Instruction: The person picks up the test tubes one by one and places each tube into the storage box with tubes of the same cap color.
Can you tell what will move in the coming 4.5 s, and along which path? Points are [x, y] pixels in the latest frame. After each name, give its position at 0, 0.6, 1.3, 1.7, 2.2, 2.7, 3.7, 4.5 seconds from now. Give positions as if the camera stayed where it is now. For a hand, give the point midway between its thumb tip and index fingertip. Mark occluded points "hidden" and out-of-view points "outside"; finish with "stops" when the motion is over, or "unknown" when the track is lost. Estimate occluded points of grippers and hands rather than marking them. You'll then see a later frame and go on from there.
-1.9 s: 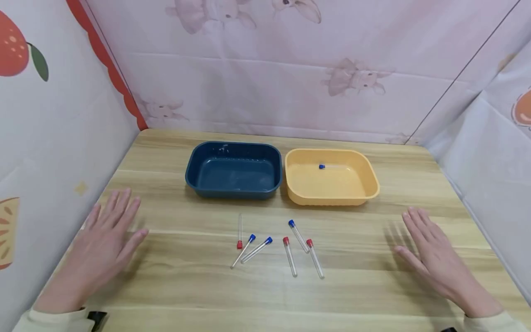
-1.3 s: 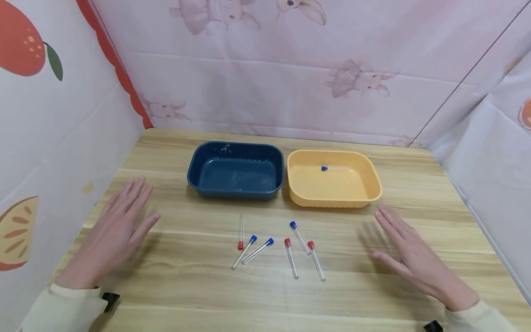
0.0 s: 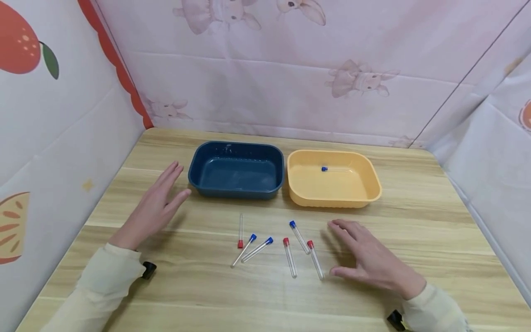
red-capped test tube: [316, 260] [316, 260] [316, 260] [316, 259] [316, 259] [316, 260] [315, 241] [291, 192]
left hand: [183, 177] [188, 173] stops
right hand: [325, 246] [312, 255] [309, 258] [308, 257] [308, 258] [309, 260] [309, 242] [284, 192]

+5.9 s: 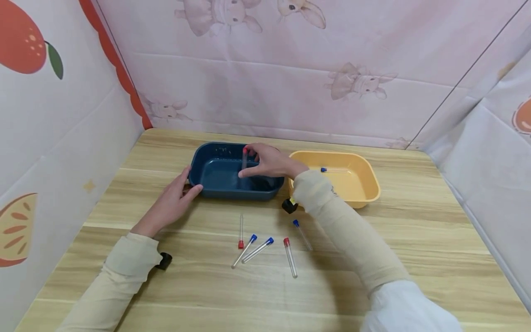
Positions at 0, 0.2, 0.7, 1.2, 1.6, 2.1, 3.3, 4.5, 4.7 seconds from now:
red-capped test tube: [244, 160] [240, 163] [232, 168] [229, 171] stops
right hand: [238, 162] [233, 164] [227, 168] [224, 170] [224, 171] [230, 167] [263, 179] [288, 231] [288, 241]

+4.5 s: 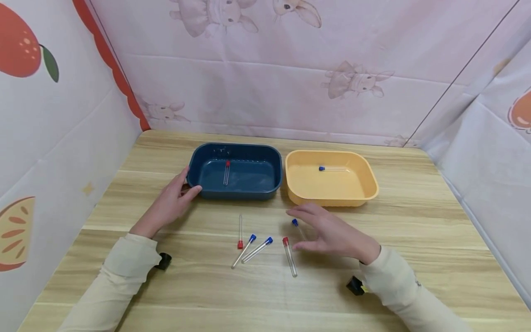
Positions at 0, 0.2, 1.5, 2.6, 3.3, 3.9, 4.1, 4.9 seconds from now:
red-capped test tube: [290, 256] [290, 256] [288, 257] [289, 247] [284, 232] [270, 206] [267, 195] [252, 166]
right hand: [286, 231] [286, 240] [282, 257] [283, 248] [278, 233] [265, 206] [262, 196] [248, 168]

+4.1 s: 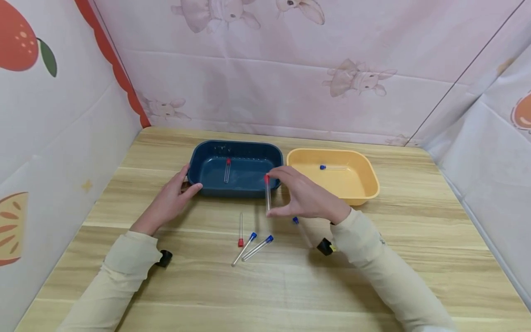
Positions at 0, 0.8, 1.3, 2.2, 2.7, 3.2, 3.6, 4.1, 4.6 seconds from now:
red-capped test tube: [268, 194] [253, 165] [247, 162] [242, 165] [239, 167] [237, 168] stops
right hand: [263, 195] [249, 166] [243, 162] unknown

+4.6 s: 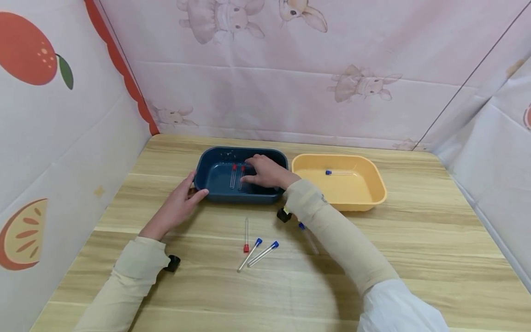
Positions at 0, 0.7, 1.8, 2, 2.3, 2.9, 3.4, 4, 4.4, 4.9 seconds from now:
right hand: [239, 171] [244, 174] [249, 221] [248, 226] [246, 230] [242, 233] stops

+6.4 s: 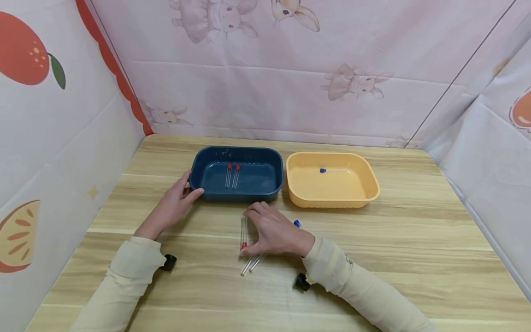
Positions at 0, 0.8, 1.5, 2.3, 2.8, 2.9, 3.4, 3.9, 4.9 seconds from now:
red-capped test tube: [245, 232] [245, 223] [250, 193] [253, 173] [254, 168] [254, 167] [251, 164] [248, 166] [243, 174]
right hand: [239, 233] [238, 223] [245, 194] [247, 175] [248, 169] [247, 168] [245, 165] [243, 167] [237, 173]

